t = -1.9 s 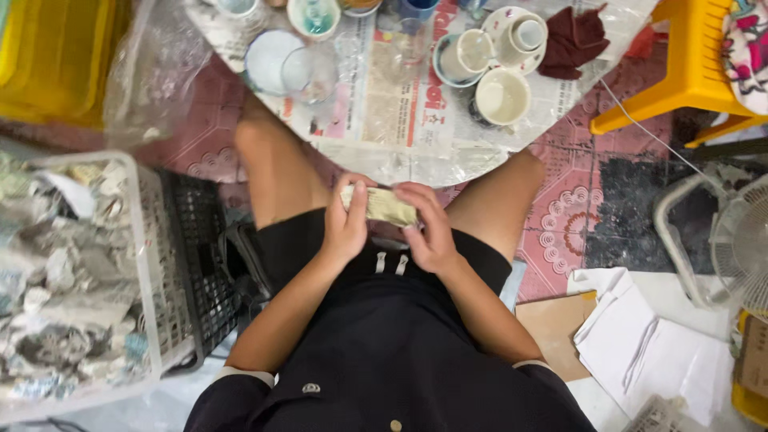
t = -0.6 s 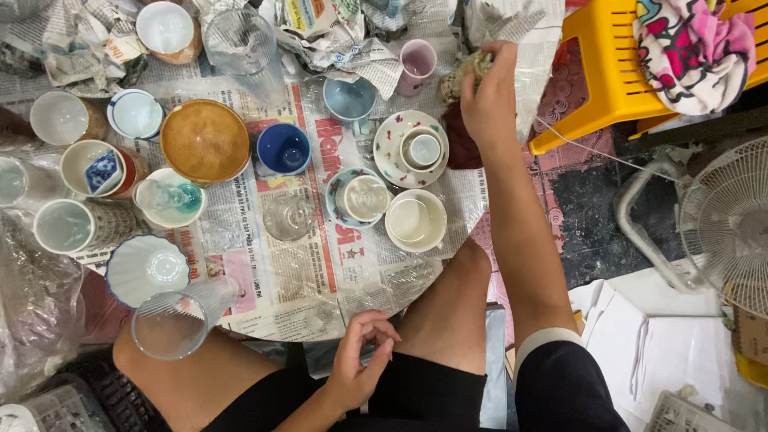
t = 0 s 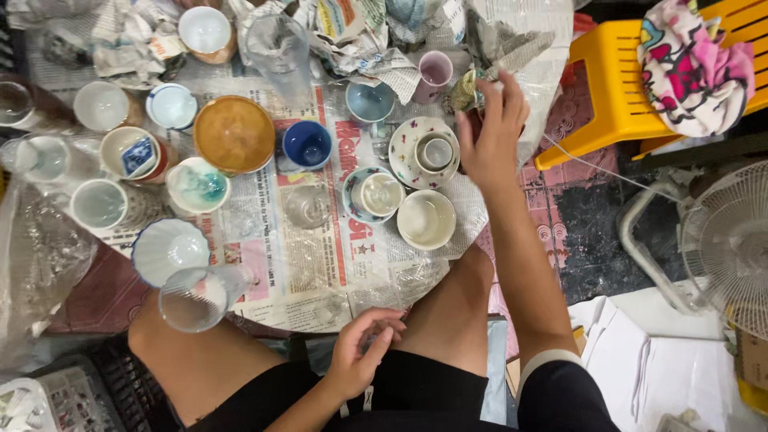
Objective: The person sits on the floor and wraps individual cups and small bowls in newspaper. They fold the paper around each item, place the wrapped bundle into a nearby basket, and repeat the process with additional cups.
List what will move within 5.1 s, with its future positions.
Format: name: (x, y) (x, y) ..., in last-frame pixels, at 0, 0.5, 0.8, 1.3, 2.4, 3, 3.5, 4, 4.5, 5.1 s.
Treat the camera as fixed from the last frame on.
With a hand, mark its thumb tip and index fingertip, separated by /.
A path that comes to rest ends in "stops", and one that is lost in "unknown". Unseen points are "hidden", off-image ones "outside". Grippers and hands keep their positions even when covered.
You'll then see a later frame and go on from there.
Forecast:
left hand: (391, 335)/(398, 313) (284, 393)/(295, 370) outside outside outside (128, 424)/(117, 428) outside (296, 408)/(269, 418) outside outside
right hand: (461, 117)/(480, 85) (314, 351)/(302, 349) outside outside outside outside outside outside outside outside

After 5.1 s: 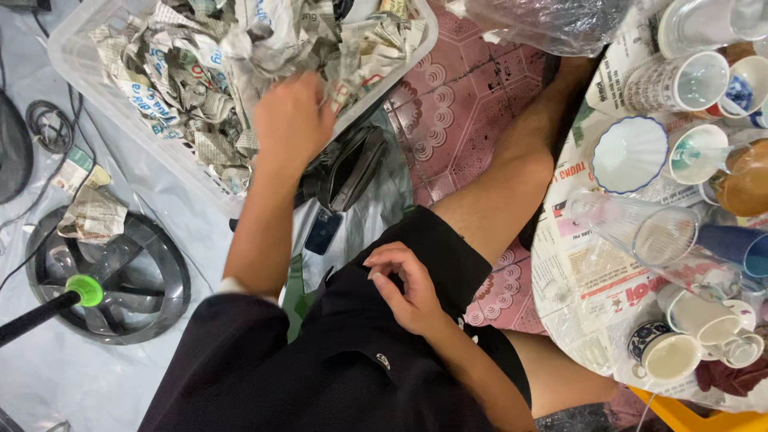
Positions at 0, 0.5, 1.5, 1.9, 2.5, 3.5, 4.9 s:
newspaper sheet with red lettering: (286, 66) (509, 279) (519, 323) (514, 318) (518, 320) (520, 314) (508, 311)
left hand: (328, 100)/(313, 96) (511, 305)/(518, 280) (528, 293)/(515, 297) (525, 301)/(530, 291) (532, 321)/(542, 300) (526, 300)/(525, 290) (529, 285)/(530, 278)
right hand: (375, 278)/(373, 263) (496, 286)/(509, 257) (525, 339)/(550, 307) (532, 319)/(537, 295) (522, 314)/(551, 299) (557, 330)/(555, 322) (520, 314)/(524, 326)

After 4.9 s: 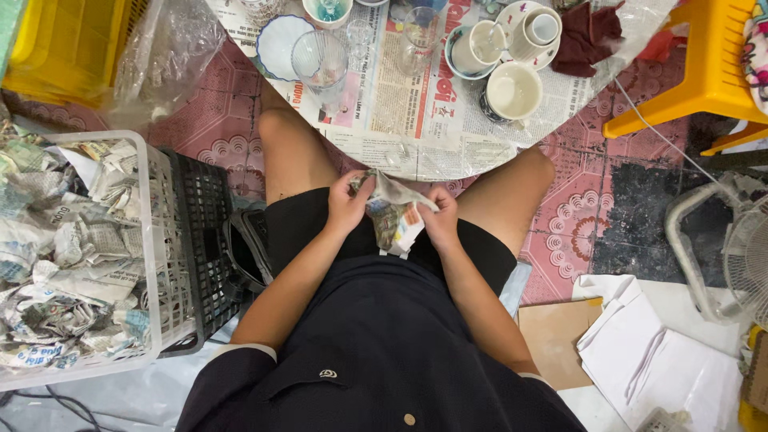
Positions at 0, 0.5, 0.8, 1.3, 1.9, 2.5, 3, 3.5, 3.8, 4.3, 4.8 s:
newspaper sheet with red lettering: (395, 210) (396, 195) (403, 211) (413, 143) (421, 138) (423, 133) (412, 142) (417, 118) (407, 127) (410, 131) (394, 153)
left hand: (373, 181)/(372, 176) (413, 232)/(406, 198) (392, 208)/(391, 201) (347, 137)/(334, 125) (429, 158)/(429, 117) (425, 150)/(431, 112) (426, 148)/(431, 109) (414, 143)/(422, 108) (412, 136)/(420, 106) (411, 143)/(421, 112) (420, 163)/(420, 127)
right hand: (417, 202)/(427, 206) (399, 218)/(401, 216) (414, 207)/(412, 210) (468, 144)/(486, 125) (474, 119)/(503, 90) (437, 152)/(447, 115) (416, 65)/(402, 48) outside outside outside outside

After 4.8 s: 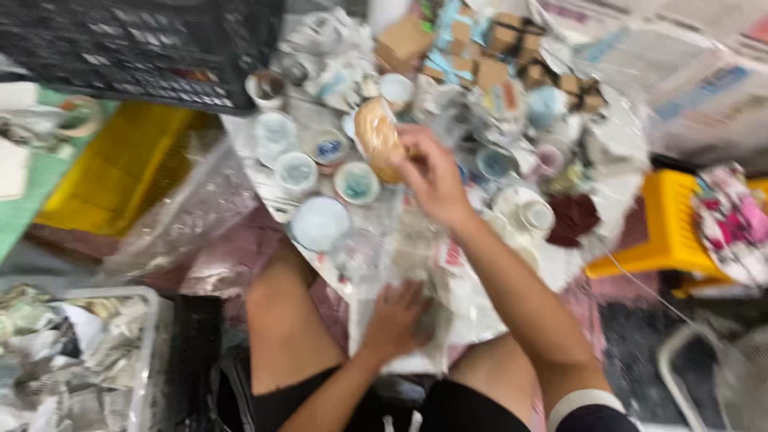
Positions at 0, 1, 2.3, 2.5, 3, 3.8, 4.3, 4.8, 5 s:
newspaper sheet with red lettering: (402, 322) (401, 320) (430, 325) (425, 323) (416, 322) (421, 323) (412, 342) (422, 338) (430, 334)
small tan cup with white interior: (379, 138) (424, 302) (424, 315) (419, 312) hidden hidden hidden hidden hidden
left hand: (428, 336)/(429, 299) (384, 353)/(387, 334) (399, 338)/(415, 323) (398, 332)/(405, 319) (408, 309)/(403, 281) (408, 295)/(419, 285) (420, 303)/(427, 293) (389, 336)/(406, 312) (414, 359)/(428, 335)
right hand: (400, 162)/(400, 152) (424, 325)/(425, 316) (467, 306)/(466, 297) (454, 318)/(450, 311) (423, 327)/(420, 312) (462, 319)/(457, 310) (450, 354)/(429, 329) (447, 346)/(432, 324) (447, 346)/(433, 324)

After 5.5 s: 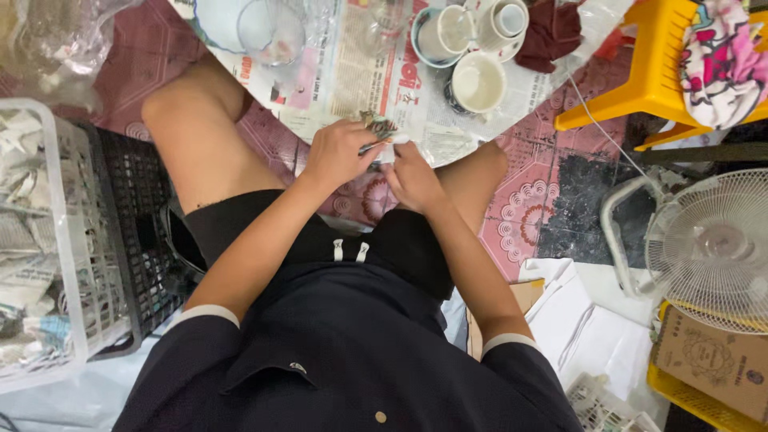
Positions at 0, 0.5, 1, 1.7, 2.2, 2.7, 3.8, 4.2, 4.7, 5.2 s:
newspaper sheet with red lettering: (379, 140) (370, 147) (378, 147) (378, 145) (445, 8) outside outside outside hidden hidden
left hand: (381, 148)/(372, 145) (367, 145)/(355, 120) (355, 170)/(371, 159) (364, 157)/(366, 145) (401, 13)/outside (393, 3)/outside (390, 25)/outside (331, 94)/(300, 3) (149, 252)/(124, 234) (67, 260)/(57, 260)
right hand: (384, 170)/(388, 159) (375, 180)/(367, 162) (384, 176)/(377, 161) (387, 168)/(379, 156) (446, 43)/(462, 20) outside outside (315, 25)/outside (104, 292)/(89, 232) (129, 358)/(103, 334)

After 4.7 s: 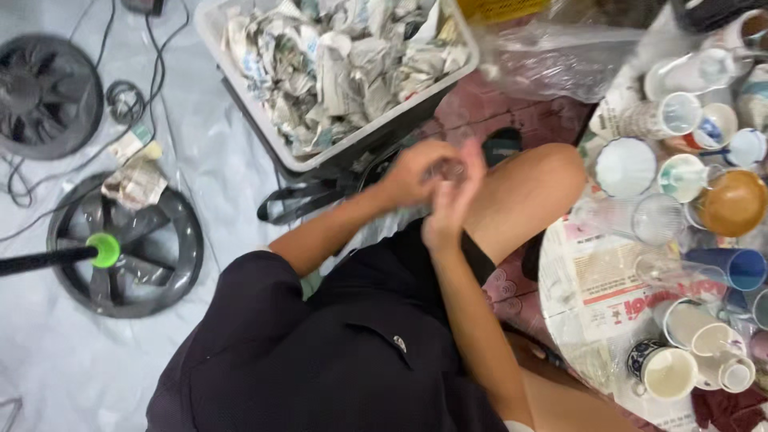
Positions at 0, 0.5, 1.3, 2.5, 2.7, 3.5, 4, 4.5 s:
crumpled newspaper piece with green patch: hidden (318, 76) (523, 234) (597, 297) (595, 310) (594, 308) (609, 286) (626, 306)
left hand: (451, 180)/(458, 158) (343, 100)/(339, 93) (546, 222)/(557, 216) (581, 278)/(581, 275) (588, 294)/(588, 290) (595, 288)/(593, 284) (592, 255)/(592, 254) (609, 268)/(604, 264)
right hand: (448, 182)/(473, 146) (370, 210)/(371, 180) (489, 240)/(504, 218) (604, 323)/(594, 326) (613, 339)/(601, 334) (587, 318)/(601, 327) (606, 323)/(607, 327) (641, 354)/(652, 349)

